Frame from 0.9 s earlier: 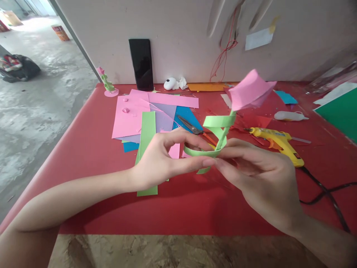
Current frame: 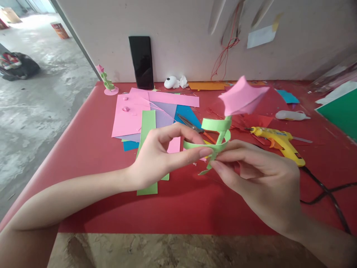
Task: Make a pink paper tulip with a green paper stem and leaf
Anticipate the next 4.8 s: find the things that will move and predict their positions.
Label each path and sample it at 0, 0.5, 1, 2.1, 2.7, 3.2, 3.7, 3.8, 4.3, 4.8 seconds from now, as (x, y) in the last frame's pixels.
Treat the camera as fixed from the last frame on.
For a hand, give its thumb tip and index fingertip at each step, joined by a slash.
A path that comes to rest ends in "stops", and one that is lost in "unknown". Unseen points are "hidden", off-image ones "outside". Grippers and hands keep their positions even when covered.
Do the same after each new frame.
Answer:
pink paper flower with green spiral stem: (225, 127) (222, 128) (215, 132) (212, 134) (207, 136) (206, 135) (218, 125) (225, 121) (224, 123) (220, 124)
left hand: (209, 152)/(202, 150) (212, 151)/(201, 151) (211, 154)/(204, 152) (209, 153)/(199, 153) (205, 154)/(199, 155) (202, 152)/(198, 152) (203, 142)/(200, 130) (198, 134)/(199, 122) (194, 128)/(187, 126) (192, 107)/(178, 119)
right hand: (210, 159)/(212, 167) (209, 162)/(211, 171) (204, 165)/(209, 176) (202, 164)/(207, 175) (202, 166)/(208, 176) (202, 165)/(205, 176) (206, 155)/(208, 162) (210, 152)/(213, 159) (209, 155)/(214, 163) (205, 154)/(211, 163)

